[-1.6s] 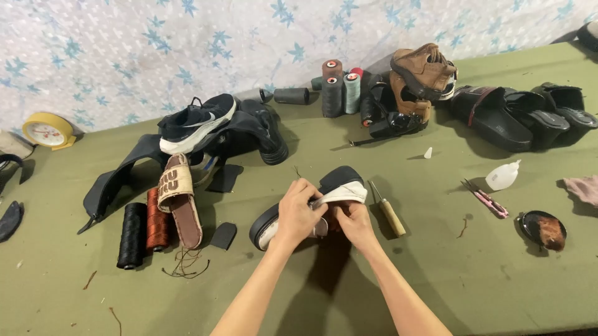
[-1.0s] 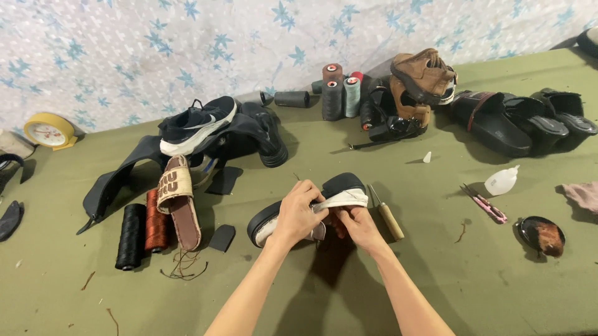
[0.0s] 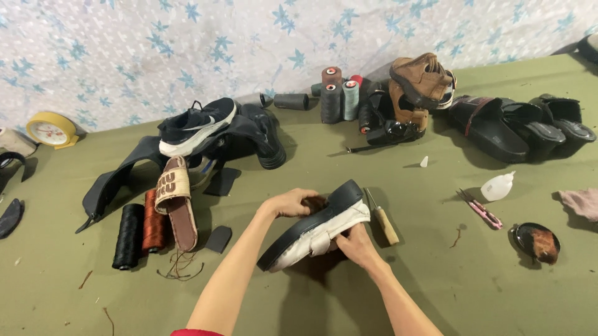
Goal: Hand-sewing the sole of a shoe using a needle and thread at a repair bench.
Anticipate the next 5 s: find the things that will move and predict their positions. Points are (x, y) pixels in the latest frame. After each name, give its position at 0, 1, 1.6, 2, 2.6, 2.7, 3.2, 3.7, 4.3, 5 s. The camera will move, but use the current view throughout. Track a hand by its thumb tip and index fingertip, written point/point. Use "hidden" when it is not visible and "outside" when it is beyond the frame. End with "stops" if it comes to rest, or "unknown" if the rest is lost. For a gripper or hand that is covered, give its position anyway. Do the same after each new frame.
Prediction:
white loafer with black sole: (316, 228) (305, 214) (297, 210) (298, 212) (300, 213) (301, 212) (301, 204) stops
dark sewing thread: hidden hidden (316, 246) (318, 247) (321, 247) (324, 244) (321, 238) stops
left hand: (306, 213)/(322, 201) (300, 226)/(302, 207) (310, 210)/(313, 209) (320, 212)/(315, 213) (327, 216)/(326, 216) (323, 215)/(322, 213) (311, 194)/(313, 189) (313, 186)/(317, 181) (310, 191)/(320, 180) (315, 185)/(316, 183)
right hand: (338, 235)/(337, 212) (328, 216)/(329, 221) (318, 233)/(314, 215) (320, 254)/(318, 221) (329, 244)/(325, 219) (345, 236)/(337, 213) (327, 205)/(330, 199) (328, 192)/(324, 191) (320, 183)/(321, 182) (323, 184)/(324, 183)

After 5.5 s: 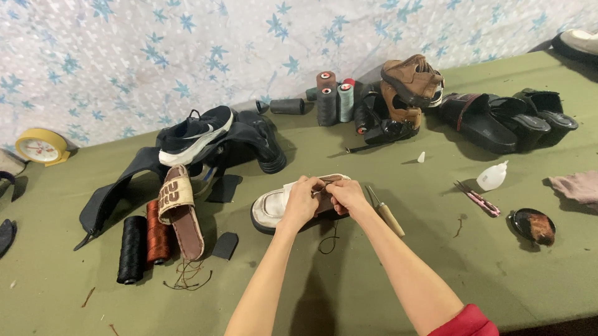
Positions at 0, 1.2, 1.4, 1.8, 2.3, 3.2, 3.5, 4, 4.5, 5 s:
white loafer with black sole: (303, 203) (304, 204) (303, 202) (303, 211) (309, 224) (323, 246) (325, 244) (318, 241) stops
dark sewing thread: (329, 239) (322, 197) (360, 250) (336, 209) (346, 227) hidden hidden hidden (310, 214) (315, 216)
left hand: (319, 196)/(326, 189) (247, 220)/(274, 198) (305, 206)/(295, 174) (312, 222)/(296, 195) (328, 252)/(311, 224) (333, 234)/(335, 227) (330, 231)/(330, 232) (318, 212)/(315, 215) (298, 186)/(303, 189) (324, 187)/(325, 192)
right hand: (328, 188)/(328, 187) (332, 190)/(327, 187) (334, 191)/(326, 185) (347, 218)/(344, 210) (352, 243)/(350, 239) (351, 246)/(362, 260) (350, 245)/(356, 257) (354, 237)/(344, 232) (352, 237)/(346, 239) (347, 234)/(348, 243)

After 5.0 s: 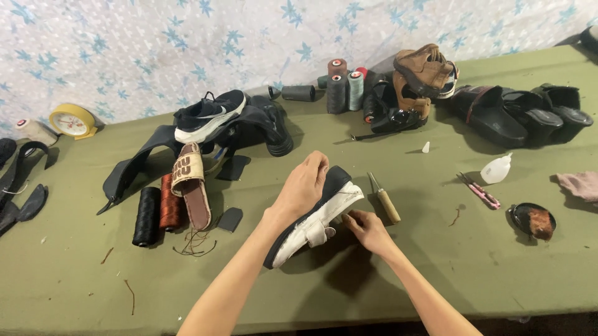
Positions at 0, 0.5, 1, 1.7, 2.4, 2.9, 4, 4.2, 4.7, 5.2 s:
white loafer with black sole: (313, 218) (303, 211) (301, 201) (300, 202) (290, 202) (301, 200) (310, 195) stops
dark sewing thread: (314, 195) (318, 197) (317, 197) (314, 191) (301, 187) (302, 193) stops
left hand: (323, 167)/(324, 171) (307, 144)/(307, 148) (290, 149)/(292, 153) (278, 157)/(282, 158) (238, 140)/(233, 135) (298, 196)/(286, 182) (326, 212)/(310, 193) (322, 196)/(314, 187) (314, 200)/(316, 187) (314, 196)/(318, 189)
right hand: (347, 216)/(347, 225) (329, 224)/(334, 229) (338, 221)/(330, 221) (323, 207)/(314, 212) (326, 201)/(330, 206) (322, 175)/(332, 171) (339, 193)/(338, 181) (341, 195)/(340, 185) stops

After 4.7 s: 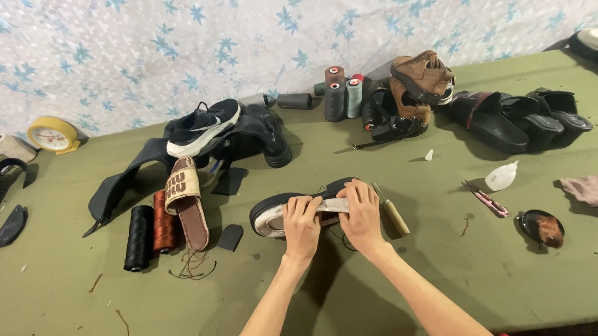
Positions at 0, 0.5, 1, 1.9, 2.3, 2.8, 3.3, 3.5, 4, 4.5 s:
white loafer with black sole: (309, 208) (310, 209) (314, 221) stops
left hand: (316, 214)/(319, 201) (317, 210)/(321, 203) (325, 223)/(329, 221) (324, 228)/(330, 223) (324, 228)/(329, 223) (325, 229)/(329, 223) (325, 229)/(328, 220) (315, 229)/(329, 219) (322, 226)/(331, 222) (327, 226)/(331, 224)
right hand: (345, 210)/(342, 201) (345, 210)/(343, 203) (356, 225)/(351, 220) (359, 235)/(350, 220) (358, 236)/(350, 221) (360, 239)/(351, 212) (378, 244)/(387, 208) (384, 236)/(387, 207) (411, 230)/(392, 209) (416, 231)/(399, 205)

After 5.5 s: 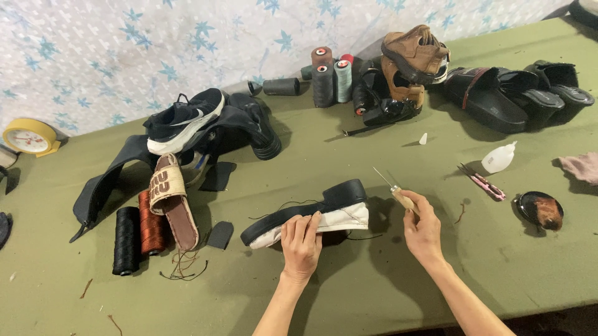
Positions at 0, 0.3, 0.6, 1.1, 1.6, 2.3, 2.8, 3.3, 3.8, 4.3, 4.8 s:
white loafer with black sole: (307, 216) (305, 207) (296, 196) (296, 202) stops
wooden-handled awl: (400, 195) (405, 192) (378, 204) (326, 189) (313, 190) stops
left hand: (309, 223)/(317, 214) (307, 209)/(314, 202) (299, 186)/(298, 181) (290, 186)/(289, 183) stops
right hand: (409, 214)/(402, 195) (414, 208)/(419, 188) (391, 214)/(383, 199) (336, 198)/(326, 185) (329, 200)/(324, 196) (324, 199)/(320, 194) (322, 200)/(319, 194) (322, 207)/(314, 196) (319, 201)/(314, 196) (324, 203)/(317, 199) (323, 206)/(318, 200)

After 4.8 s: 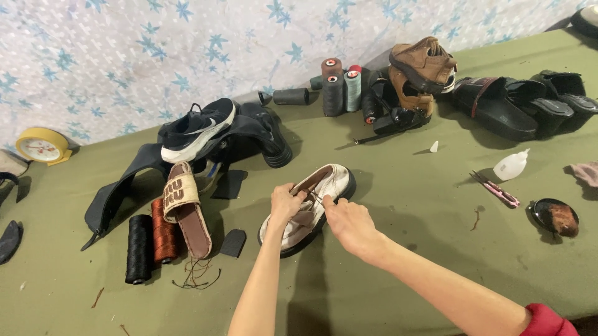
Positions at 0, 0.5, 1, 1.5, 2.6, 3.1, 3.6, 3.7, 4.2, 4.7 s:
dark sewing thread: (317, 198) (317, 198) (317, 198) (317, 198) (317, 198) (317, 198) (317, 198) (317, 198) (317, 198) (357, 237)
right hand: (338, 214)/(332, 208) (336, 212)/(331, 205) (336, 211)/(331, 206) (335, 204)/(332, 200) (330, 209)/(326, 199) (336, 216)/(325, 203) (332, 209)/(326, 201) (335, 209)/(324, 199) (331, 207)/(328, 204) (329, 197)/(329, 199)

